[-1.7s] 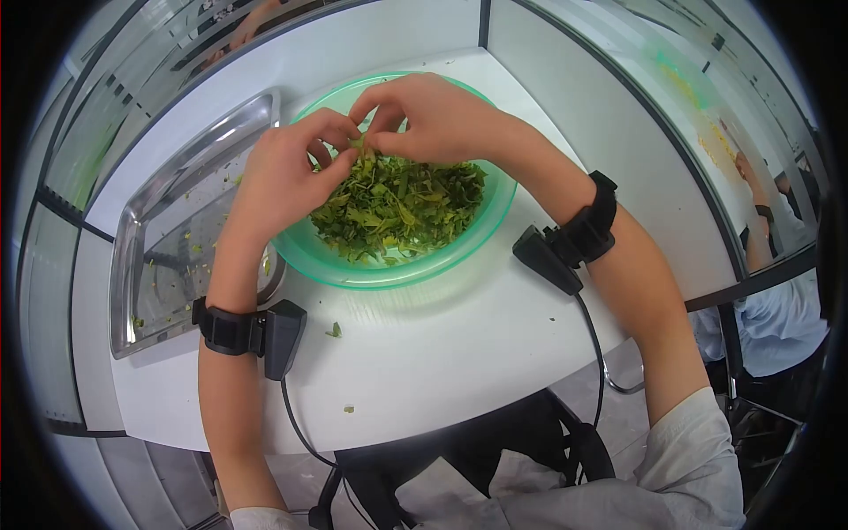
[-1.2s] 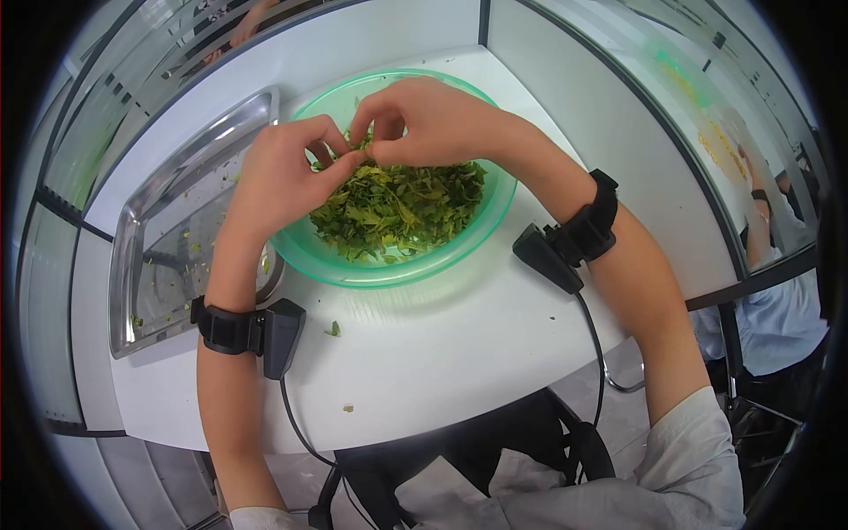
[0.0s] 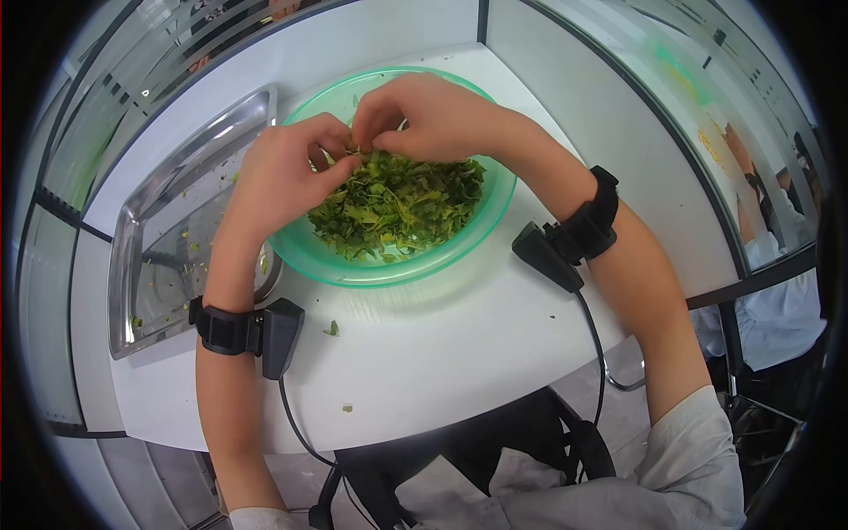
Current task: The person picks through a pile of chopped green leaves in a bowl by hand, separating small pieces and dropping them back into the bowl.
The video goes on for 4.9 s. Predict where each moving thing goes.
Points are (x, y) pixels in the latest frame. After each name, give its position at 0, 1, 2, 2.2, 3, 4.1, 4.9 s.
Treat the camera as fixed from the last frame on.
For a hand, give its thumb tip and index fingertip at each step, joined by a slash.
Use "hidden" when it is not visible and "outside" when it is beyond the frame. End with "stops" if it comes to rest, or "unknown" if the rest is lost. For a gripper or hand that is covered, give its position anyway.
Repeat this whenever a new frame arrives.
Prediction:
small green leaf sprig: (356, 150) (361, 148) (359, 156) (357, 145) (358, 138) (350, 133) hidden
left hand: (349, 160)/(343, 148) (350, 157)/(349, 145) (342, 157)/(342, 147) (345, 154)/(342, 146) (349, 163)/(350, 139) (335, 146)/(337, 125) (351, 146)/(343, 146)
right hand: (387, 145)/(370, 147) (377, 149)/(366, 139) (377, 162)/(370, 149) (379, 157)/(377, 144) stops

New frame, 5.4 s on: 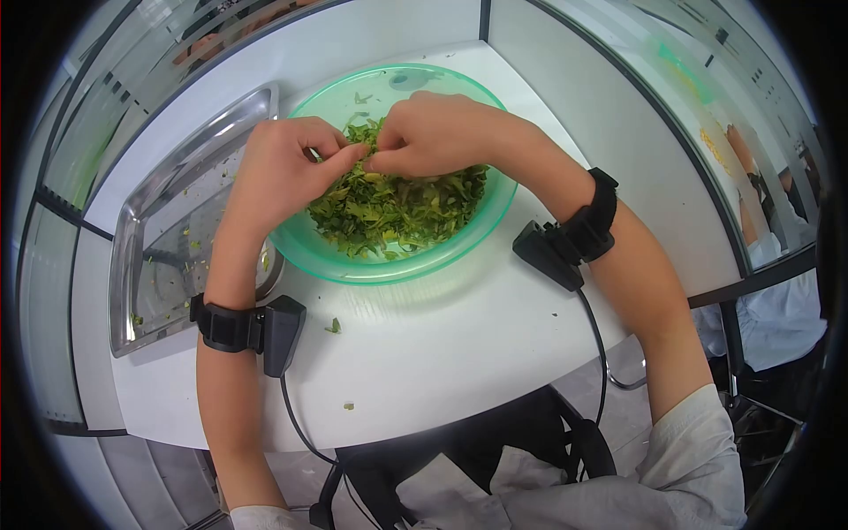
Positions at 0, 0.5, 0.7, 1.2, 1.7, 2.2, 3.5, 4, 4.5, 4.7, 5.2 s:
left hand: (350, 147)/(331, 160) (353, 172)/(349, 165) (353, 169)/(351, 160) (348, 152)/(348, 147) (352, 154)/(350, 149) stops
right hand: (374, 177)/(410, 168) (380, 156)/(402, 139) (377, 156)/(402, 139) (375, 164)/(406, 143) (383, 160)/(411, 145) (379, 163)/(405, 148) (386, 169)/(413, 150) (383, 164)/(397, 149) (396, 167)/(412, 151) (394, 166)/(411, 149) (381, 159)/(387, 152)

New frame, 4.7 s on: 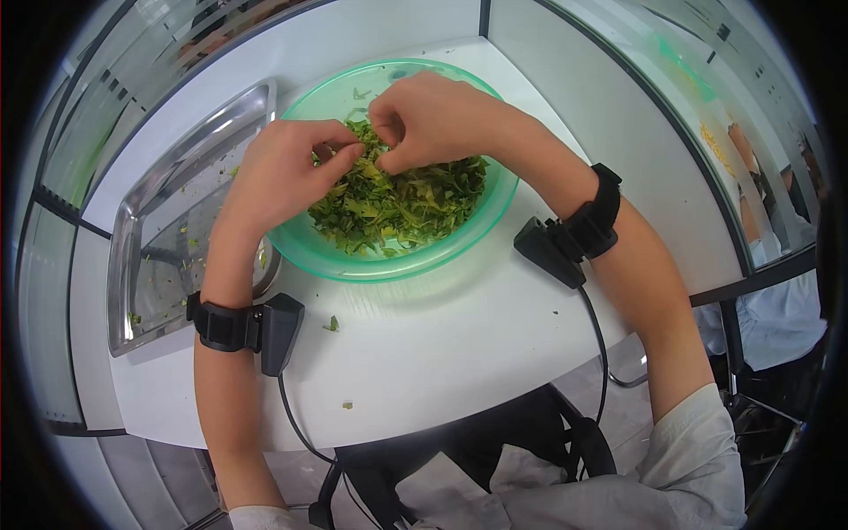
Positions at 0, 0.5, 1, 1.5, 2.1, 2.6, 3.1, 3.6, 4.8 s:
small yellow-green leaf piece: (371, 170) (371, 170) (371, 170) (371, 170) (366, 169) (358, 131) (356, 133) (360, 134) (352, 135)
left hand: (351, 151)/(348, 146) (352, 152)/(348, 146) (351, 151)/(348, 145) (347, 172)/(347, 159) (347, 180)/(349, 162) (344, 144)/(345, 137) stops
right hand: (392, 162)/(409, 145) (378, 155)/(385, 148) (379, 148)/(386, 149) (385, 140)/(394, 139) (390, 164)/(394, 150) (368, 142)/(379, 134) (368, 130)/(375, 122) (372, 125)/(378, 120) (357, 134)/(391, 134)

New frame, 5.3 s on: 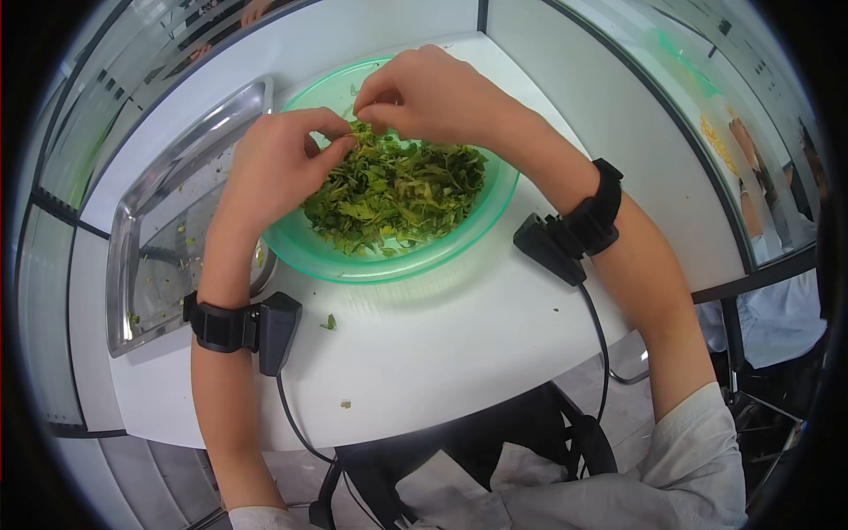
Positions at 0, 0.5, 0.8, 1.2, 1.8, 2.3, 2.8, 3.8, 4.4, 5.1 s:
right hand: (354, 116)/(378, 120) (361, 132)/(359, 121) (365, 134)/(369, 126) (372, 130)/(383, 122) (374, 140)/(376, 126) (369, 124)/(374, 113) (357, 117)/(371, 118) (368, 125)/(364, 120) (350, 131)/(370, 127) (376, 126)/(382, 116)

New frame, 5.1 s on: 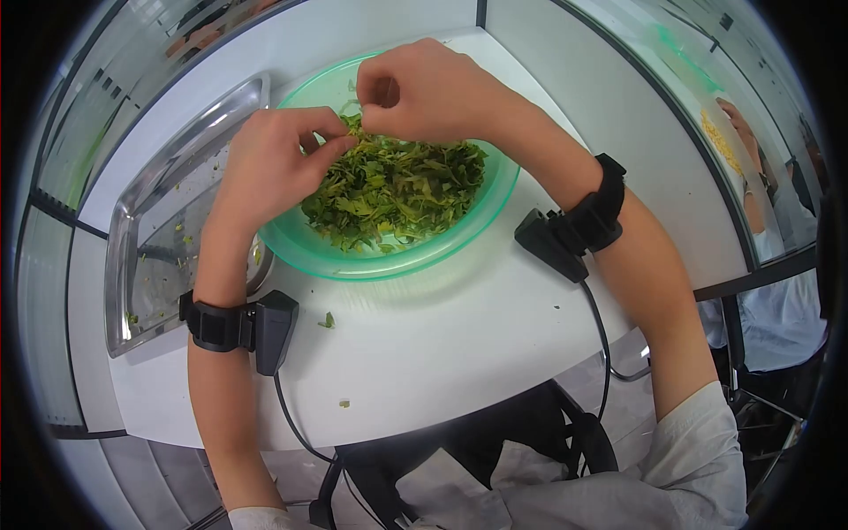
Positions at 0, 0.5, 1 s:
left hand: (342, 141)/(339, 137) (332, 123)/(338, 100) (334, 128)/(336, 105)

